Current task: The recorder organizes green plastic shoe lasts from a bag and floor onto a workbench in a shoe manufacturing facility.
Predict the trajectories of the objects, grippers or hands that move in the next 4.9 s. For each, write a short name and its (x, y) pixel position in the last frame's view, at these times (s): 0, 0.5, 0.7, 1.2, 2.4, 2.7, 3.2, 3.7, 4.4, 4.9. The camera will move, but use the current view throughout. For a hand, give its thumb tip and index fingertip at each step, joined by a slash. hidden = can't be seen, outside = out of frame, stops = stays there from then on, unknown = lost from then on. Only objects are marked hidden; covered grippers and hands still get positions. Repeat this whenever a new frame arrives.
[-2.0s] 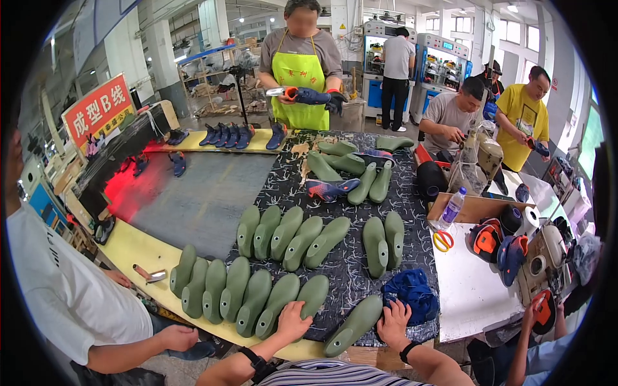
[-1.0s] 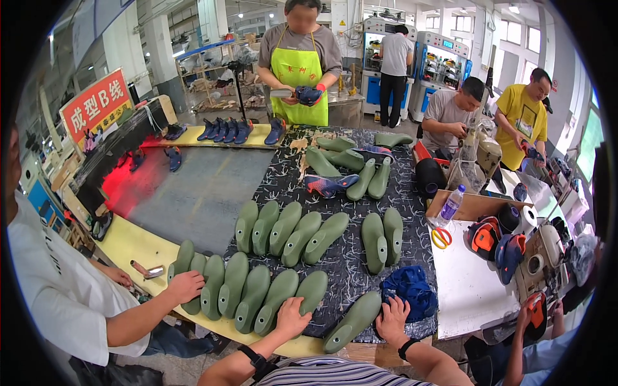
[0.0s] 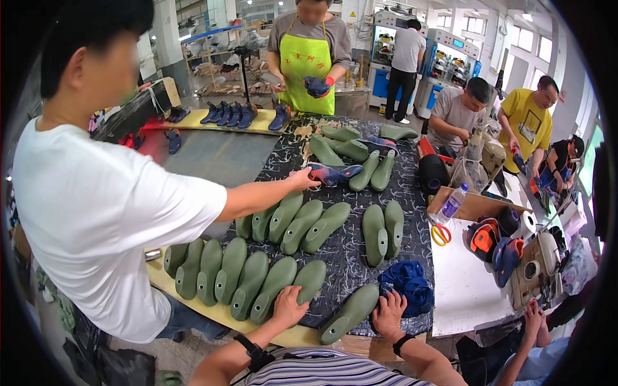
green shoe last: (351, 313) (351, 313) (351, 313) (351, 313) (346, 324) (353, 320) (319, 179) (308, 138) stops
green shoe last: (375, 234) (375, 234) (375, 234) (375, 234) (375, 234) (375, 234) (375, 234) (375, 234) (375, 234) (360, 231)
green shoe last: (394, 229) (394, 229) (394, 229) (394, 229) (394, 229) (394, 229) (394, 229) (394, 229) (395, 225) (383, 238)

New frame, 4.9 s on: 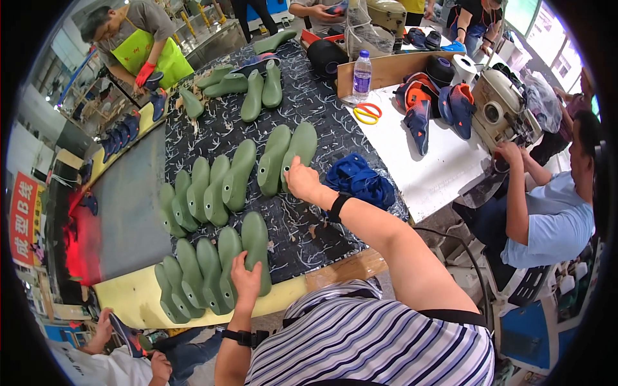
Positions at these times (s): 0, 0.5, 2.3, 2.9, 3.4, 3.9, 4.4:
green shoe last: (273, 160) (274, 160) (263, 180) (275, 163) (262, 172) (261, 180) (261, 180)
green shoe last: (300, 152) (300, 158) (257, 150) (196, 106) (196, 106) hidden hidden
left hand: (257, 264)/(246, 254) (258, 265)/(246, 254) (265, 268)/(252, 257) (263, 264)/(249, 254) (264, 259)/(249, 250) (274, 307)/(252, 300) (367, 382)/(371, 380)
right hand: (285, 175)/(298, 163) (282, 153)/(290, 150) (290, 147)/(285, 146) (264, 159)/(269, 145) (250, 167)/(251, 156) (263, 265)/(260, 266) (291, 352)/(293, 350)

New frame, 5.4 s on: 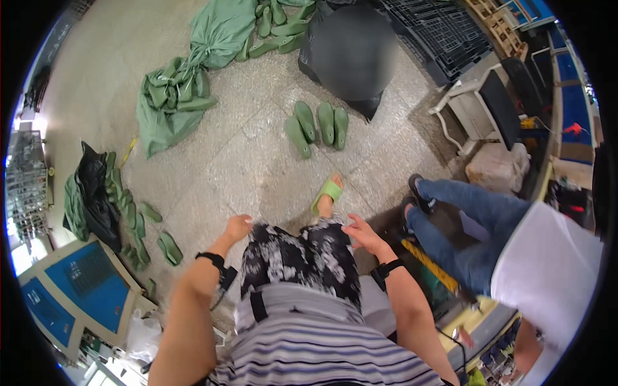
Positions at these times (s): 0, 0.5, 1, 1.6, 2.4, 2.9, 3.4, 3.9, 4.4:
pair of green shoe lasts: (301, 129) (301, 129) (299, 128) (296, 129) (273, 146) (321, 149) (336, 321) outside outside
pair of green shoe lasts: (333, 125) (333, 125) (335, 127) (336, 131) (367, 191) (342, 297) (245, 329) (238, 353) outside
left hand: (252, 225)/(252, 219) (307, 150)/(296, 148) (301, 135)/(292, 129) (308, 132)/(296, 135) (267, 155)/(259, 144) (299, 144)/(310, 127) (332, 324)/(347, 315) outside outside
right hand: (343, 229)/(350, 218) (330, 136)/(340, 133) (323, 135)/(337, 130) (328, 136)/(338, 135) (366, 201)/(373, 204) (327, 306)/(329, 312) (235, 330)/(233, 331) (228, 356)/(220, 351) outside

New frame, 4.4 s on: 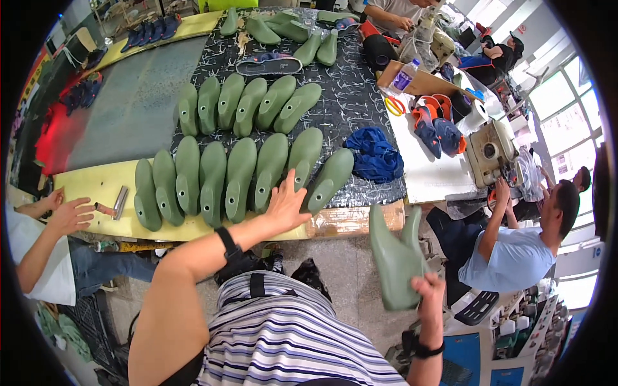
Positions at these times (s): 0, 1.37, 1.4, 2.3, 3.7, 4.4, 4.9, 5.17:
pair of green shoe lasts: (398, 259) (341, 110) stops
navy and orange shoe upper: hidden hidden hidden (440, 135) (328, 98) (302, 114) (282, 127) (295, 137)
left hand: (305, 215)/(301, 193) (277, 194)/(262, 180) (278, 194)/(263, 179) (267, 196)/(256, 178) (269, 195)/(255, 179) (274, 193)/(258, 179) (276, 193)/(266, 173) (274, 175)/(270, 156)
right hand: (415, 285)/(418, 288) (339, 169)/(341, 152) (339, 169)/(341, 152) (387, 157)/(395, 152) (356, 80)/(349, 88) (316, 147)/(314, 146) (310, 133)/(315, 118) (308, 147)/(315, 131)

